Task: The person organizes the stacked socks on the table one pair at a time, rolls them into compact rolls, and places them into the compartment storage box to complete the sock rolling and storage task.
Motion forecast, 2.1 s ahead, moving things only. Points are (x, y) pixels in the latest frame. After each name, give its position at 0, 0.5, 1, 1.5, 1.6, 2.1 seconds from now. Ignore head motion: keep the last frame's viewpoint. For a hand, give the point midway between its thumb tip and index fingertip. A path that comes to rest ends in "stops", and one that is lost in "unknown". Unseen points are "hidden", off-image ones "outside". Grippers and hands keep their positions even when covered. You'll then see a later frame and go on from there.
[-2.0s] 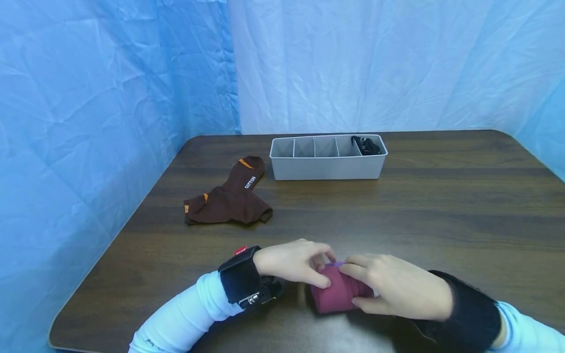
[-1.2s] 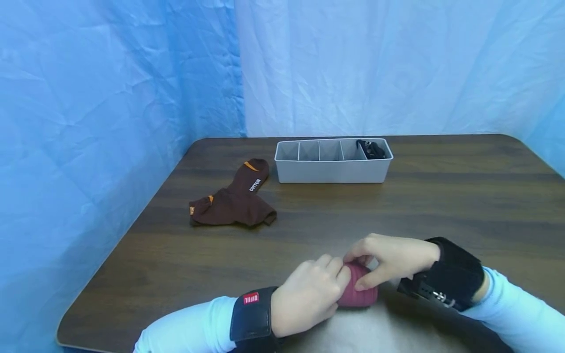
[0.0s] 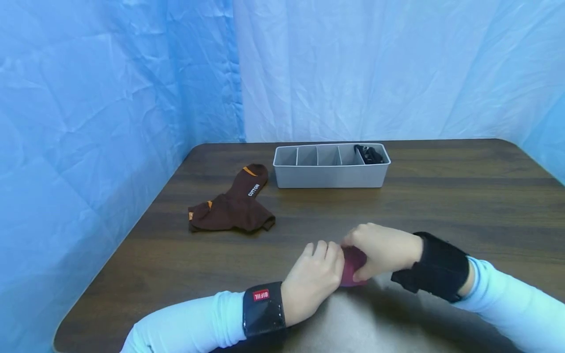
maroon and purple sock roll: (351, 266) (341, 259) (336, 257) (332, 247) (330, 245) hidden
right hand: (344, 269) (340, 259) (338, 259) (332, 250) (331, 250) unknown

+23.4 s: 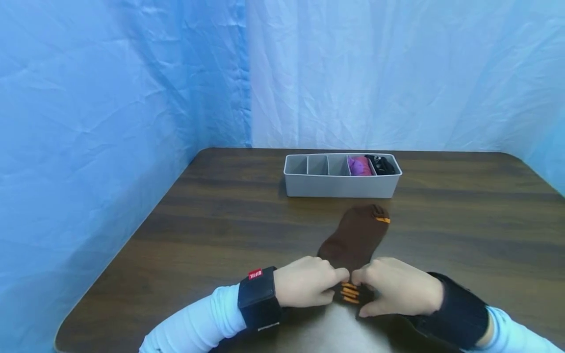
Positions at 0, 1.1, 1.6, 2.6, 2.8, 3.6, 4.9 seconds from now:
brown sock with orange trim: (351, 245) (350, 242) (351, 242) (346, 252) (345, 251) (346, 248) (343, 255)
left hand: (334, 288) (334, 286) (333, 280) (328, 270) (332, 272) (331, 275) (337, 271)
right hand: (358, 303) (355, 283) (355, 294) (347, 277) (348, 276) (349, 275) (354, 267)

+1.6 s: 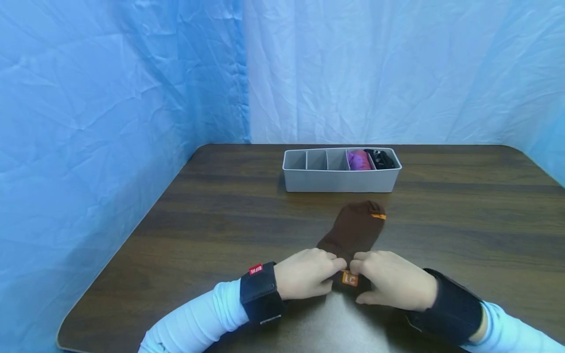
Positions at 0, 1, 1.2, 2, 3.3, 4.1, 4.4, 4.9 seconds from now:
brown sock with orange trim: (350, 238) (345, 248) (345, 247) (345, 244) (343, 252) (342, 249) (340, 257) (345, 276)
left hand: (333, 276) (328, 267) (332, 268) (331, 271) (336, 267) (331, 261) (334, 266) (333, 269)
right hand: (354, 290) (346, 273) (348, 272) (349, 271) (354, 263) (355, 259) (355, 266) (355, 288)

